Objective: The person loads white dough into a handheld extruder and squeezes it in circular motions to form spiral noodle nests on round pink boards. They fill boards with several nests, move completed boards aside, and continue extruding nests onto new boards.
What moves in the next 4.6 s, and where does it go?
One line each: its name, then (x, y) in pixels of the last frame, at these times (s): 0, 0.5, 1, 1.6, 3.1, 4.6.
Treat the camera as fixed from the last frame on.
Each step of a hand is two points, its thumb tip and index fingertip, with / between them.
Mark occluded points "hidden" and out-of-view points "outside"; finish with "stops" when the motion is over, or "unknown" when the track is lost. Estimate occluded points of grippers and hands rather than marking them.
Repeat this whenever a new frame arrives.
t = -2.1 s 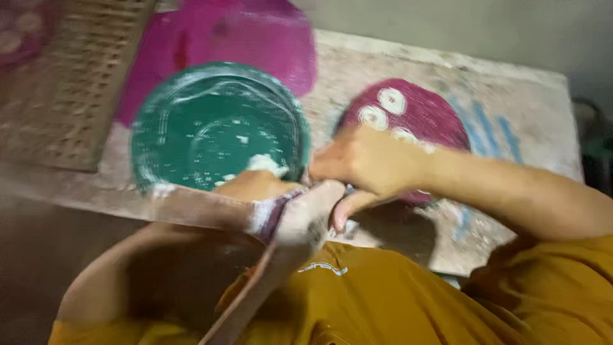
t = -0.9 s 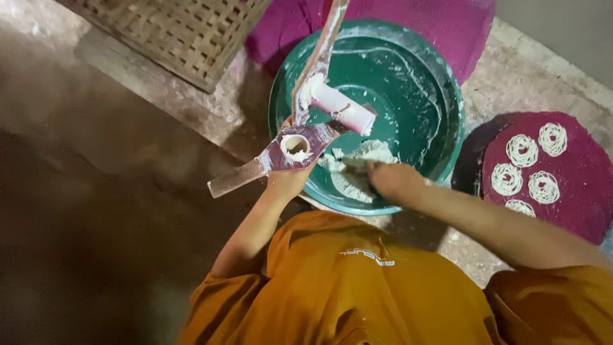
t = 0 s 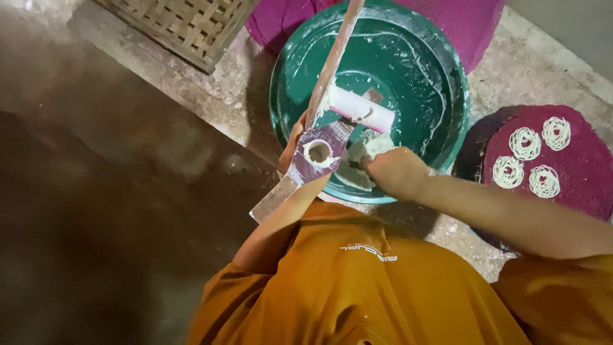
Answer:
wooden handheld dough extruder: (321, 134) (315, 130) (324, 132) (336, 105) (352, 111) (364, 84)
dough-covered knife: (352, 166) (355, 157) (399, 136) (388, 111) (395, 106) (386, 93)
left hand: (337, 144)/(317, 116) (338, 141)/(319, 112) (335, 135)/(322, 101) (359, 131)/(356, 105) (364, 138)/(360, 98) (379, 108)/(360, 51)
right hand: (378, 173)/(377, 169) (375, 166)/(371, 162) (445, 156)/(429, 156) (463, 161)/(458, 142) (491, 160)/(484, 149) (426, 148)/(421, 121)

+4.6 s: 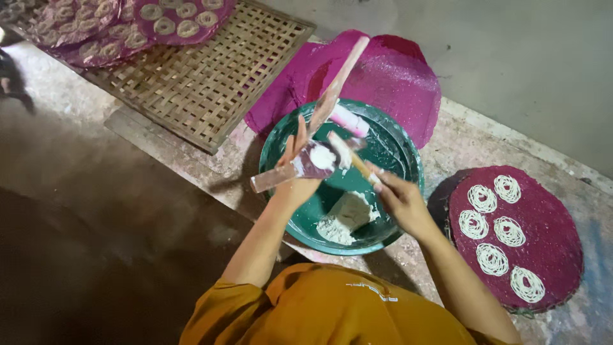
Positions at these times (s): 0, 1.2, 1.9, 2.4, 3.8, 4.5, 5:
wooden handheld dough extruder: (318, 146) (491, 305) outside outside (601, 229) (608, 241) outside
dough-covered knife: (356, 161) (334, 225) stops
round tray with dark pink liners: (515, 238) (515, 238) (535, 238) (514, 231) (508, 227) stops
left hand: (331, 162)/(312, 124) (473, 318)/(478, 295) (523, 252)/(498, 216) (480, 200)/(486, 184) (563, 168)/(574, 173) (549, 200)/(555, 222) (531, 242)/(541, 222)
right hand: (372, 191)/(365, 170) (543, 343)/(587, 331) outside outside outside/(609, 290) outside outside

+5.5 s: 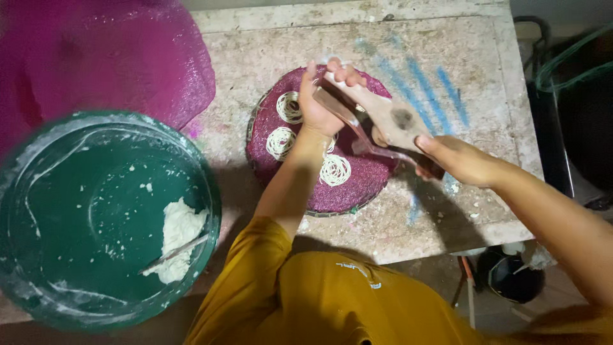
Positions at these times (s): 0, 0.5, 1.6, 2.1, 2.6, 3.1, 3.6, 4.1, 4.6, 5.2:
wooden handheld dough extruder: (387, 122) (373, 103) (436, 95) (417, 160) (417, 155) (424, 144) (446, 142) (461, 191) (404, 179) (425, 175)
round pink mesh sheet: (134, 67) (134, 67) (134, 67) (134, 67) (134, 67) (134, 67) (134, 67) (134, 67) (128, 60) (168, 22)
left hand: (307, 61)/(329, 70) (306, 52)/(321, 60) (343, 139)/(344, 99) (341, 96)/(367, 116) (342, 94)/(365, 117) (355, 86)/(381, 101) (387, 155)/(378, 134) (239, 100)/(233, 74) (189, 102)/(153, 72) (191, 42)/(194, 14)
right hand: (420, 139)/(416, 171) (402, 123)/(411, 150) (457, 124)/(446, 144) (448, 178)/(446, 207) (447, 178)/(445, 191) (457, 166)/(462, 186) (467, 172)/(464, 184) (479, 220)/(443, 210) (420, 201)/(384, 195) (443, 192)/(405, 180)

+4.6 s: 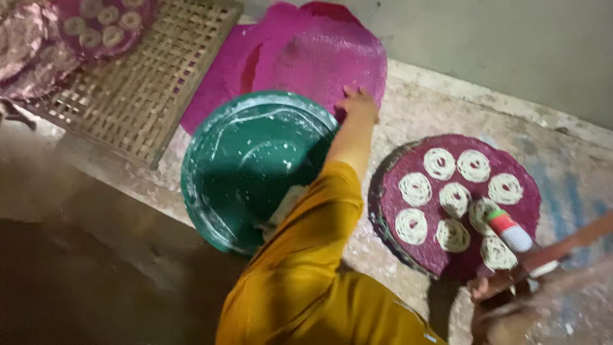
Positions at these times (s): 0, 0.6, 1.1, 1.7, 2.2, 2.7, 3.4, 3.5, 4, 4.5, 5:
wooden handheld dough extruder: (541, 276) (568, 286) outside outside outside outside (446, 253) (453, 255) (466, 251) (476, 246) (489, 242)
round pink mesh sheet: (328, 72) (385, 57) (549, 142) (495, 213) (479, 217) (454, 211) (458, 204) stops
left hand: (375, 119)/(361, 88) (423, 81)/(435, 64) (543, 118)/(552, 99) (453, 208)/(456, 179) (439, 207)/(448, 186) (419, 206)/(421, 183) (385, 182)/(401, 205) (389, 183)/(405, 206) (400, 180)/(415, 203) (428, 206)/(441, 225) (417, 256)/(428, 223)
right hand: (555, 307)/(506, 280) (587, 313)/(538, 279) outside/(586, 331) outside outside outside (475, 279)/(476, 287) (481, 280)/(483, 283) (493, 281)/(497, 282) (504, 279)/(509, 287) (502, 282)/(502, 278)

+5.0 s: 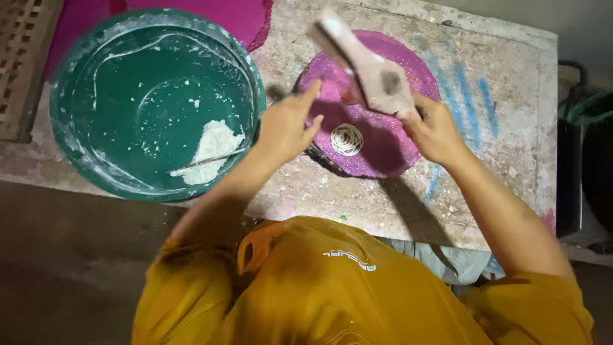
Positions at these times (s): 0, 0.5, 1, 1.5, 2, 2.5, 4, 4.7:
wooden handheld dough extruder: (378, 81) (196, 219) (115, 147) (13, 95) (28, 118) (50, 117) (94, 114) (59, 80)
dough-covered knife: (208, 161) (208, 161) (184, 157) (161, 153) (174, 102) (183, 155) (84, 115) (103, 88)
left hand: (323, 118)/(324, 78) (190, 226)/(220, 185) (45, 161)/(73, 149) (35, 119)/(25, 102) (47, 119)/(2, 89) (67, 124)/(19, 99) (112, 129)/(94, 87) (89, 96)/(58, 66)
right hand: (393, 112)/(396, 116) (235, 213)/(239, 175) (189, 115)/(190, 95) (165, 141)/(165, 130) (177, 101)/(185, 100) (185, 150)/(189, 153) (84, 120)/(67, 113) (115, 104)/(108, 86)

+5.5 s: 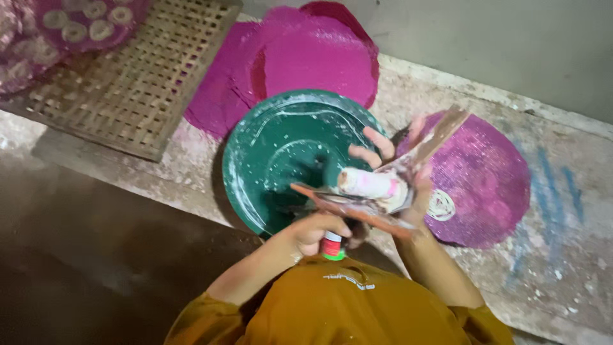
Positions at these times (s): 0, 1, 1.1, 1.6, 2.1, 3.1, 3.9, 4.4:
wooden handheld dough extruder: (369, 196) (511, 228) (566, 232) outside (594, 241) (487, 191) (497, 177) (498, 177)
round tray with dark pink liners: (462, 179) (462, 179) (459, 180) (451, 180) (460, 189) (480, 183) stops
round pink mesh sheet: (464, 178) (464, 178) (462, 178) (453, 178) (463, 187) (482, 181) stops
left hand: (341, 229)/(352, 217) (469, 227)/(464, 190) (468, 216)/(463, 184) (410, 161)/(403, 150) (408, 212)/(407, 206) (438, 130)/(452, 132) (446, 121)/(465, 125) (437, 176)/(431, 167)
right hand: (422, 175)/(392, 129) (521, 295)/(500, 249) (543, 292)/(532, 246) (583, 305)/(578, 266) (565, 291)/(555, 259) (514, 215)/(502, 245) (522, 204)/(518, 225) (523, 203)/(510, 213)

